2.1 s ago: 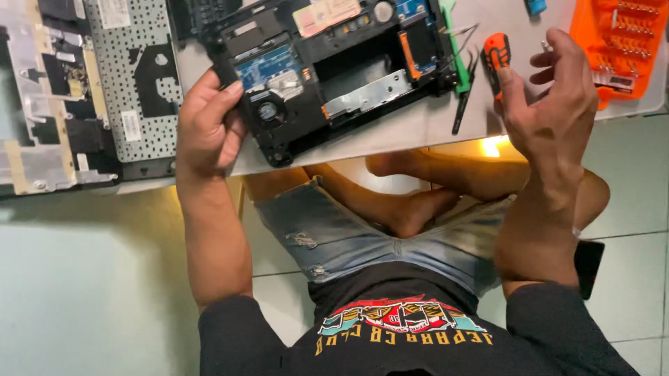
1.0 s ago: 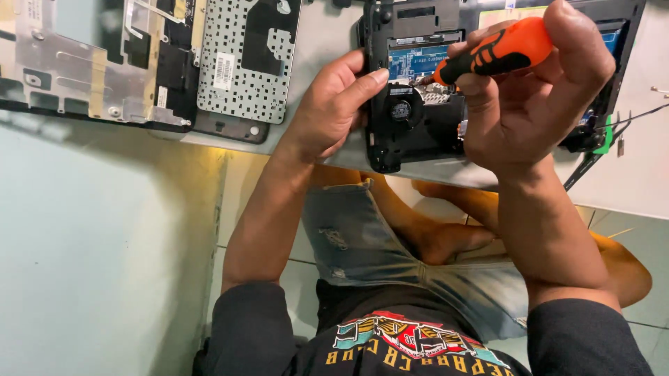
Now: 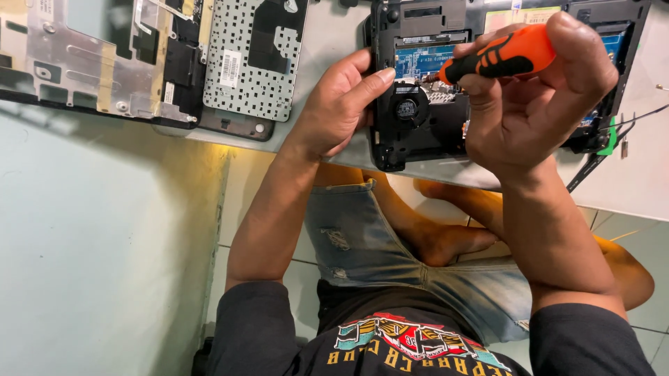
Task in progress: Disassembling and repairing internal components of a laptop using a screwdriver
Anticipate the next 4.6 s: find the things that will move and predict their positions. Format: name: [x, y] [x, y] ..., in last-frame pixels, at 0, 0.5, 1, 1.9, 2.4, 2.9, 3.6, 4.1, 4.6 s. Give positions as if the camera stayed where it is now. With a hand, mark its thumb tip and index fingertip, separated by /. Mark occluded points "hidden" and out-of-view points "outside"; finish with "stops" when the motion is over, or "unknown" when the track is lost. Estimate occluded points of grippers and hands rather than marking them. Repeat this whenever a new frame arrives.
orange and black screwdriver: [493, 59] [500, 57] [497, 61] [498, 64] [469, 75] [464, 64] [460, 73] [474, 68] [457, 93]
left hand: [393, 71]/[412, 61] [399, 84]/[412, 59] stops
right hand: [484, 66]/[556, 32] [477, 71]/[567, 27] [476, 73]/[565, 35] [475, 79]/[567, 38] [453, 92]/[496, 50] [466, 84]/[488, 26] [471, 91]/[467, 51] [510, 86]/[489, 52] [455, 134]/[453, 61]

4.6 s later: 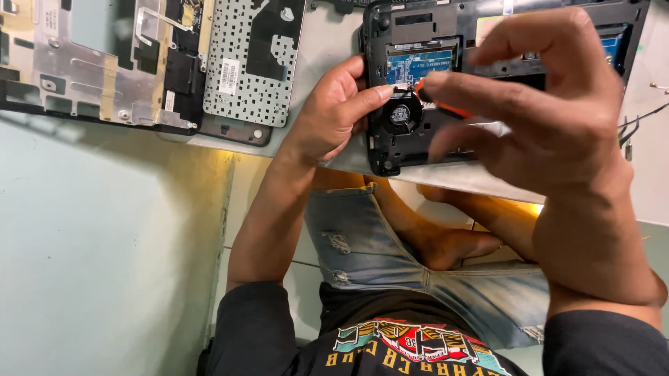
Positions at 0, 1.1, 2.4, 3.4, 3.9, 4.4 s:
orange and black screwdriver: [443, 100] [461, 86] [475, 83] [518, 75] [504, 80] [494, 104]
black opened laptop body: [495, 81] [500, 84] [505, 83] stops
left hand: [392, 90]/[404, 64] [391, 93]/[402, 66] [394, 96]/[403, 67] [387, 91]/[366, 35] [392, 93]/[387, 48] [392, 93]/[389, 47]
right hand: [442, 140]/[438, 68] [481, 118]/[454, 39] [495, 103]/[477, 39] [518, 91]/[524, 26] [505, 90]/[497, 43] [498, 131]/[483, 73]

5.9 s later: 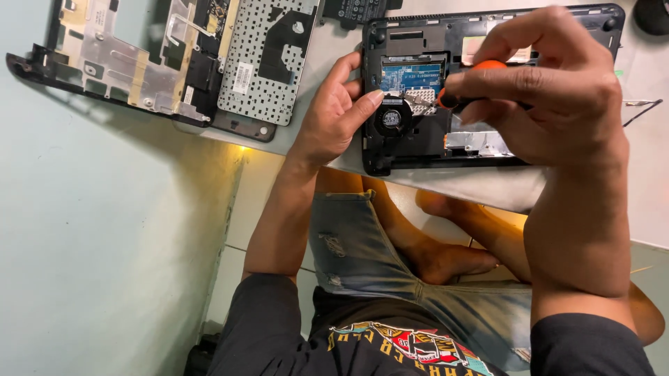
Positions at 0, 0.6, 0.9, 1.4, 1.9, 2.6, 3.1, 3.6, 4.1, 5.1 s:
orange and black screwdriver: [462, 92] [470, 89] [469, 96] [467, 80] [467, 92] [474, 77] [499, 86] [494, 82] [489, 79] [484, 74]
black opened laptop body: [487, 90] [487, 90] [487, 89] [486, 89] [486, 90] [467, 92] [460, 93] [455, 91] [468, 92] [475, 90]
left hand: [380, 93]/[381, 55] [380, 92]/[381, 55] [381, 92]/[381, 55] [380, 93]/[381, 55] [381, 93]/[381, 53] [380, 88]/[377, 49] [378, 92]/[375, 50] [376, 92]/[372, 52] [376, 91]/[374, 54] [427, 106]/[427, 101]
right hand: [459, 101]/[456, 78] [473, 113]/[463, 53] [465, 120]/[458, 66] [494, 86]/[466, 58] [470, 108]/[464, 64] [486, 75]/[454, 55] [484, 102]/[466, 50] [498, 98]/[469, 62] [488, 104]/[469, 46] [492, 80]/[477, 41]

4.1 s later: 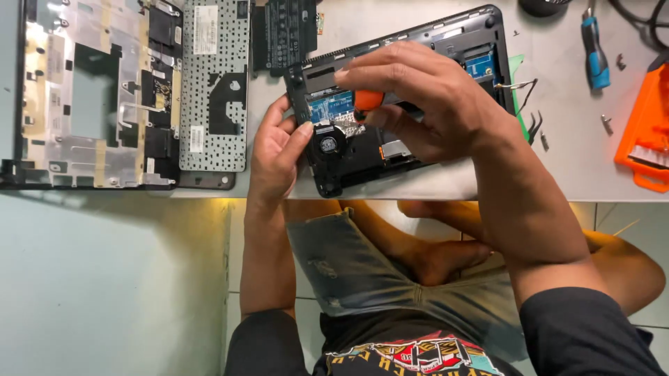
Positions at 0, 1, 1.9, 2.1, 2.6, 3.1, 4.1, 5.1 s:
orange and black screwdriver: [367, 101] [368, 96] [371, 108] [372, 110] [371, 107] [375, 100] [392, 106] [380, 100]
black opened laptop body: [402, 100] [408, 98] [408, 103] [409, 105] [412, 105] [416, 100] [416, 100] [399, 99]
left hand: [309, 123]/[302, 91] [360, 124]/[355, 121] [383, 146]/[351, 118] [383, 146]/[351, 118] [383, 146]/[357, 116] [306, 140]/[292, 112] [311, 148]/[300, 125] [321, 141]/[301, 113]
right hand: [372, 122]/[343, 79] [374, 100]/[354, 72] [389, 116]/[354, 93] [371, 129]/[353, 97] [375, 127]/[357, 89] [387, 112]/[362, 83] [402, 136]/[393, 87] [374, 107]/[378, 71]

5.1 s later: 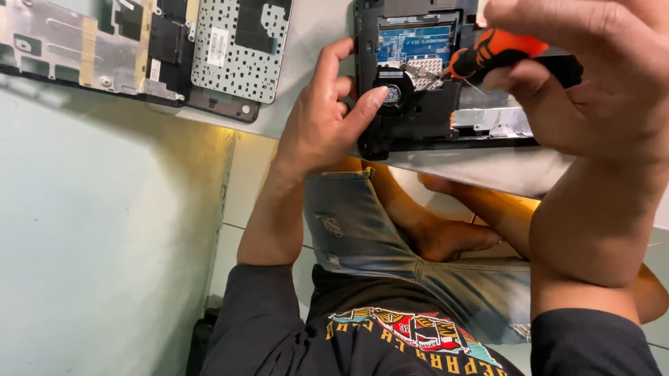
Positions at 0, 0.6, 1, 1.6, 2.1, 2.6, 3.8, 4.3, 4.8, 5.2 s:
orange and black screwdriver: [491, 54] [497, 50] [501, 44] [466, 50] [465, 45] [465, 37] [485, 82] [485, 105] [482, 106] [476, 103]
black opened laptop body: [497, 57] [506, 56] [514, 55] [506, 60] [505, 57] [501, 41] [446, 15] [444, 19] [448, 18] [450, 17]
left hand: [383, 93]/[360, 47] [379, 88]/[353, 41] [382, 85]/[361, 37] [388, 77]/[403, 63] [386, 79]/[398, 63] [373, 68]/[361, 16] [375, 61]/[356, 13] stops
right hand: [479, 63]/[504, 11] [477, 74]/[508, 9] [487, 71]/[528, 1] [464, 73]/[483, 11] [460, 64]/[482, 3] [464, 63]/outside [489, 129]/[527, 74] [502, 158]/[525, 106] [506, 165]/[535, 95] [501, 149]/[513, 117]

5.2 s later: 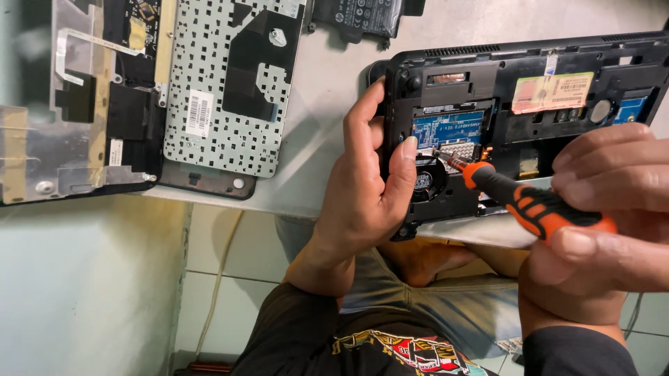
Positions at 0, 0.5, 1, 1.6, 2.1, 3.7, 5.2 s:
orange and black screwdriver: [523, 198] [521, 193] [543, 185] [560, 183] [550, 190] hidden outside
black opened laptop body: [521, 129] [519, 133] [522, 134] [523, 133] [527, 134] [519, 153] [531, 150]
left hand: [410, 148]/[382, 87] [410, 149]/[382, 89] [411, 150]/[382, 90] [412, 152]/[381, 92] [416, 153]/[383, 93] [428, 155]/[428, 155] [448, 128]/[433, 126]
right hand: [560, 258]/[568, 221] [574, 239]/[589, 188] [526, 209]/[602, 195] [539, 203]/[597, 188] [534, 232]/[549, 214] unknown

